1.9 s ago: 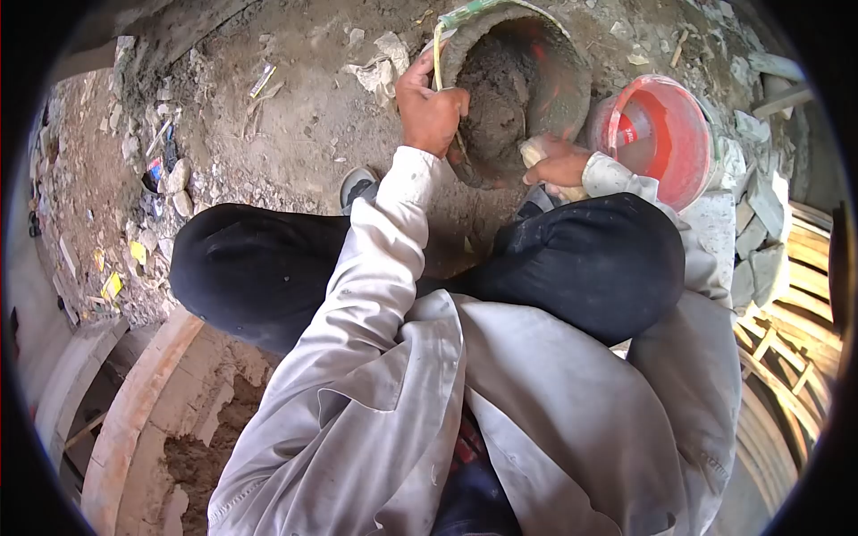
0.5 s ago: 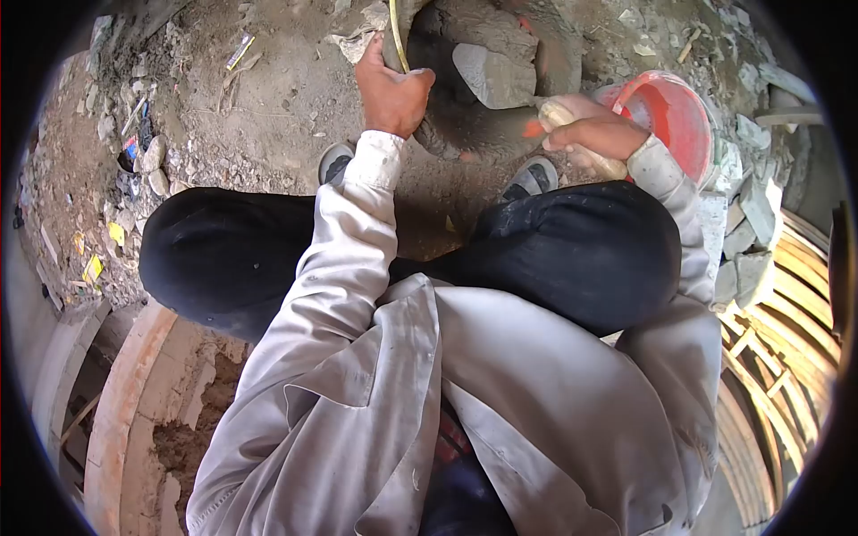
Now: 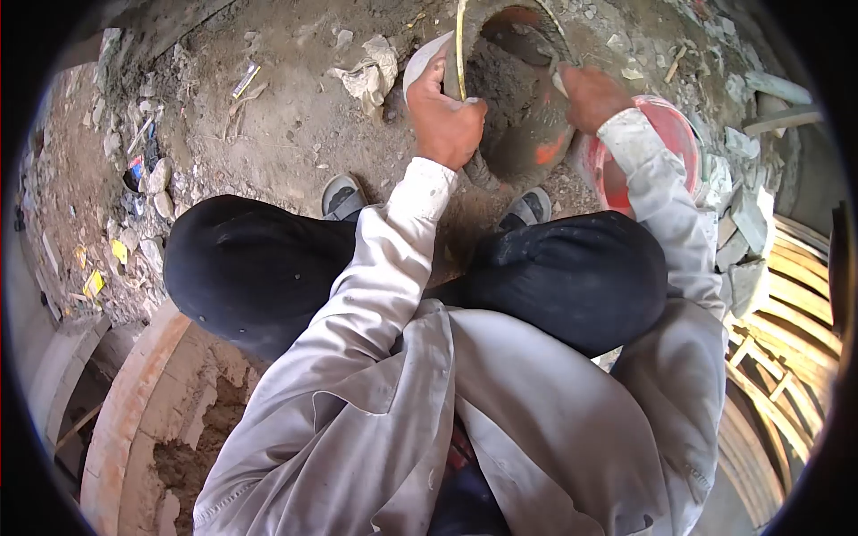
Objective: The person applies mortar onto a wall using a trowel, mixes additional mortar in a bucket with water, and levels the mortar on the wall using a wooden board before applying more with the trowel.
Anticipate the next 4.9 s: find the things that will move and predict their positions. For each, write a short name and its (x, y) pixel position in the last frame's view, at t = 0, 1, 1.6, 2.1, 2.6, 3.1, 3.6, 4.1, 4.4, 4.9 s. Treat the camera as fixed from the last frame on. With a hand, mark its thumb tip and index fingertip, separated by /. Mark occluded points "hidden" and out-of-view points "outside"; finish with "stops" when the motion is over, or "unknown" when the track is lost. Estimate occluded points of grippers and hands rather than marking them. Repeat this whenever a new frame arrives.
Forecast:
mortar bucket with yellow wire handle and green grip: (507, 87) (506, 80) hidden hidden hidden outside outside outside outside outside
steel trowel with wooden handle: (554, 67) (525, 109) hidden hidden hidden outside outside outside outside outside
right hand: (570, 105)/(569, 82) (559, 157)/(543, 115) unknown

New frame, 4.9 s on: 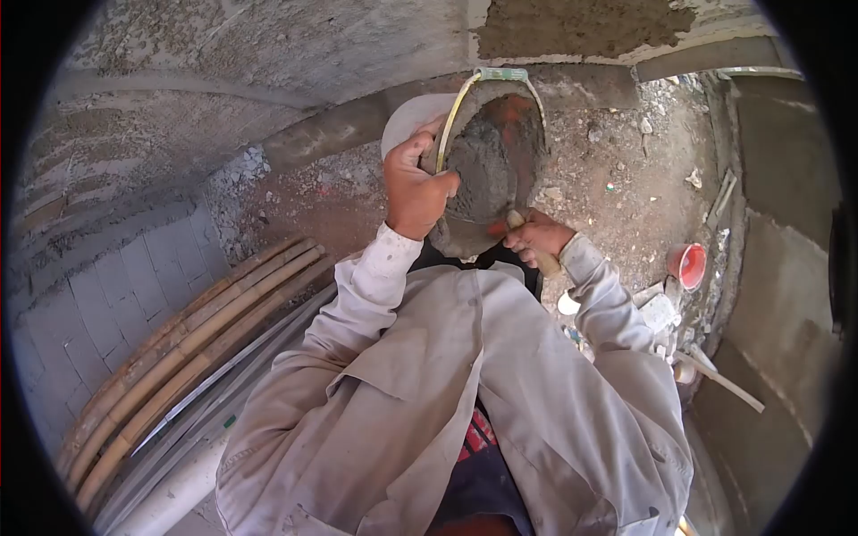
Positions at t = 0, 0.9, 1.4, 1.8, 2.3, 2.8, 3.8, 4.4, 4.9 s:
mortar bucket with yellow wire handle and green grip: (476, 161) (430, 162) (445, 147) (454, 107) (462, 84) (445, 89) (519, 50) (512, 60) (519, 67)
steel trowel with wooden handle: (509, 208) (454, 235) (568, 194) (718, 142) outside (457, 133) (732, 126) (681, 11) (493, 125)
left hand: (450, 181)/(455, 145) (374, 175)/(372, 127) (385, 156)/(381, 124) (390, 130)/(380, 100) (402, 99)/(389, 70) (394, 118)/(400, 83) (465, 42)/(459, 8) (461, 59)/(448, 29) (472, 74)/(470, 48)
right hand: (509, 241)/(508, 237) (454, 276)/(459, 262) (564, 200)/(566, 191) (706, 98)/(704, 106) outside (459, 160)/(460, 158) (718, 108)/(719, 111) outside/(655, 2) (489, 150)/(496, 151)

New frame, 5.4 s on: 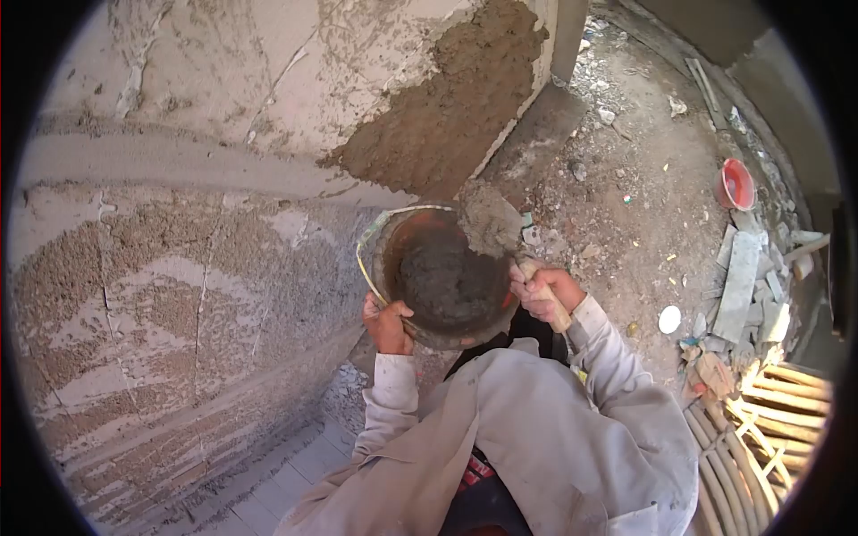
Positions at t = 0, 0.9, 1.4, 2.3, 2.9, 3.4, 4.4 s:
mortar bucket with yellow wire handle and green grip: (444, 275) (430, 266) (408, 325) (356, 374) (365, 336) (362, 369) (315, 446)
steel trowel with wooden handle: (512, 255) (498, 35) (440, 304) (392, 405) (551, 225) (301, 313) (362, 433)
left hand: (405, 312)/(389, 288) (397, 310)/(372, 287) (375, 351)/(364, 344) (333, 392)/(319, 375) (335, 374)/(317, 358) (337, 396)/(320, 382) (310, 453)/(296, 453)
right hand: (534, 284)/(526, 278) (470, 58)/(472, 58) (462, 332)/(463, 316) (409, 427)/(405, 418) (498, 227)/(507, 225) (308, 360)/(307, 337) (377, 450)/(377, 445)

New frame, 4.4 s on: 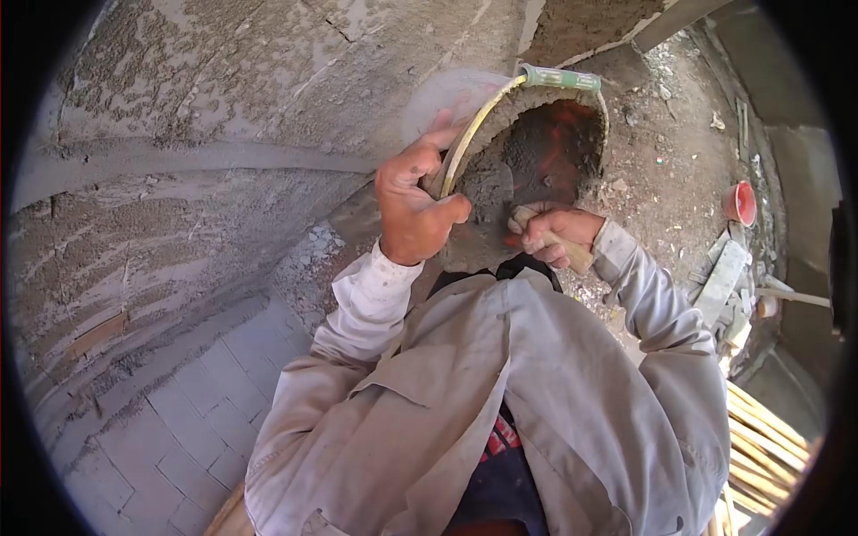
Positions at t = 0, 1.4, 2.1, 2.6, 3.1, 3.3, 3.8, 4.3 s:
mortar bucket with yellow wire handle and green grip: (512, 163) (393, 193) (426, 188) (415, 204) (522, 129) (545, 93) (594, 61) (508, 94)
steel trowel with wooden handle: (507, 209) (643, 17) (459, 187) (486, 189) (508, 196) (549, 165) (699, 105) (807, 167)
left hand: (457, 197)/(431, 186) (348, 244)/(308, 229) (373, 225)/(358, 186) (372, 223)/(354, 218) (470, 164)/(452, 141) (481, 116)/(472, 67) (552, 62)/(528, 24) (461, 112)/(436, 102)
right hand: (530, 240)/(526, 233) outside/(624, 4) (466, 237)/(474, 216) (498, 227)/(502, 207) (538, 225)/(534, 218) (583, 194)/(574, 189) (712, 137)/(706, 127) (797, 138)/(797, 142)

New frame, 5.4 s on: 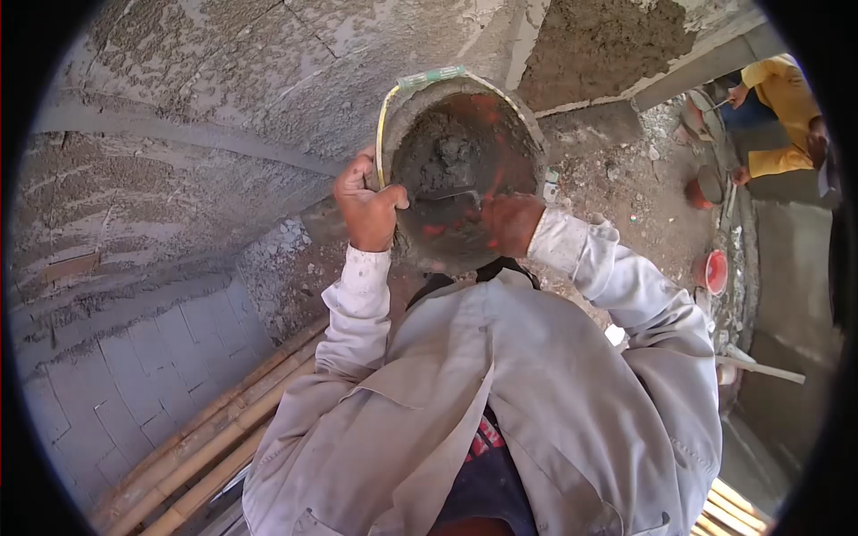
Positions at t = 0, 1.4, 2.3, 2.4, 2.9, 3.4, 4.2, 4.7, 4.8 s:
mortar bucket with yellow wire handle and green grip: (464, 172) (399, 162) (382, 168) (383, 160) (410, 168) (380, 214) (490, 169) (655, 119) (685, 122)
steel trowel with wooden handle: (476, 198) (433, 209) (646, 12) outside (404, 141) (432, 228) (464, 190) (643, 141) (663, 143)
left hand: (399, 193)/(392, 166) (331, 193)/(316, 162) (321, 204)/(296, 195) (325, 210)/(298, 197) (355, 205)/(344, 178) (331, 233)/(313, 219) (435, 177)/(430, 164) (626, 120)/(628, 108) (666, 125)/(668, 117)
right hand: (493, 236)/(491, 201) (460, 247)/(454, 236) outside/(622, 3) outside (427, 201)/(432, 176) (436, 269)/(450, 234) (488, 216)/(492, 208) (639, 170)/(637, 169) (656, 162)/(653, 164)

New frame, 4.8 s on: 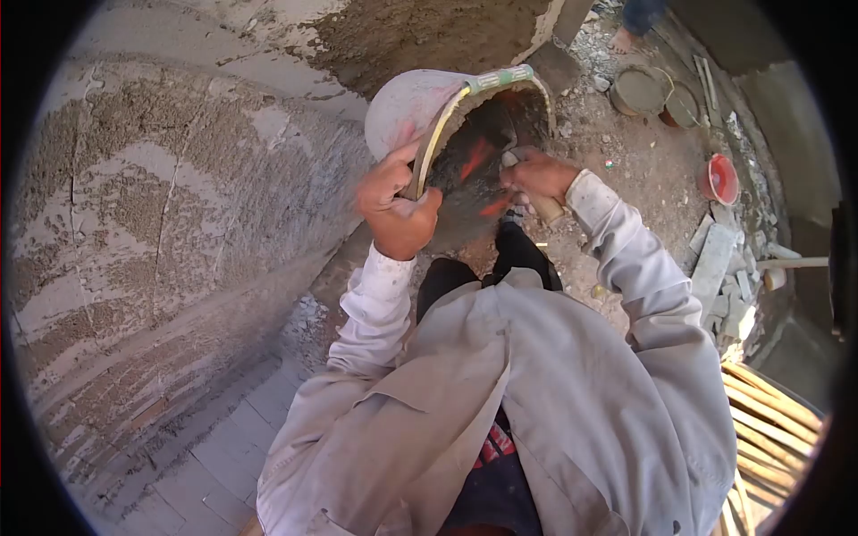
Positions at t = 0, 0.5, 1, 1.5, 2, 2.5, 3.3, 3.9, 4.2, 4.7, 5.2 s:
mortar bucket with yellow wire handle and green grip: (463, 154) (493, 177) (387, 149) (360, 198) (350, 259) (377, 318) (509, 216) (698, 86) (707, 41) (704, 1) outside
steel trowel with wooden handle: (509, 147) (483, 224) (451, 178) (722, 92) outside (579, 212) (653, 305) (696, 322) (712, 286) (712, 125) (711, 104)
left hand: (429, 189)/(417, 186) (429, 205)/(420, 188) (330, 183)/(314, 152) (310, 246)/(291, 240) (315, 325)/(303, 329) (388, 335)/(390, 329) (487, 237)/(485, 236) (676, 92)/(674, 92) (691, 44)/(690, 43) (690, 0)/(690, 3) (684, 3)/outside
right hand: (505, 181)/(506, 182) (501, 261)/(499, 251) (481, 212)/(471, 201) (733, 73)/(733, 76) outside (586, 247)/(588, 240) (647, 318)/(643, 314) (698, 318)/(693, 323) (709, 291)/(712, 292) (740, 144)/(739, 135) (753, 231)/(750, 235)

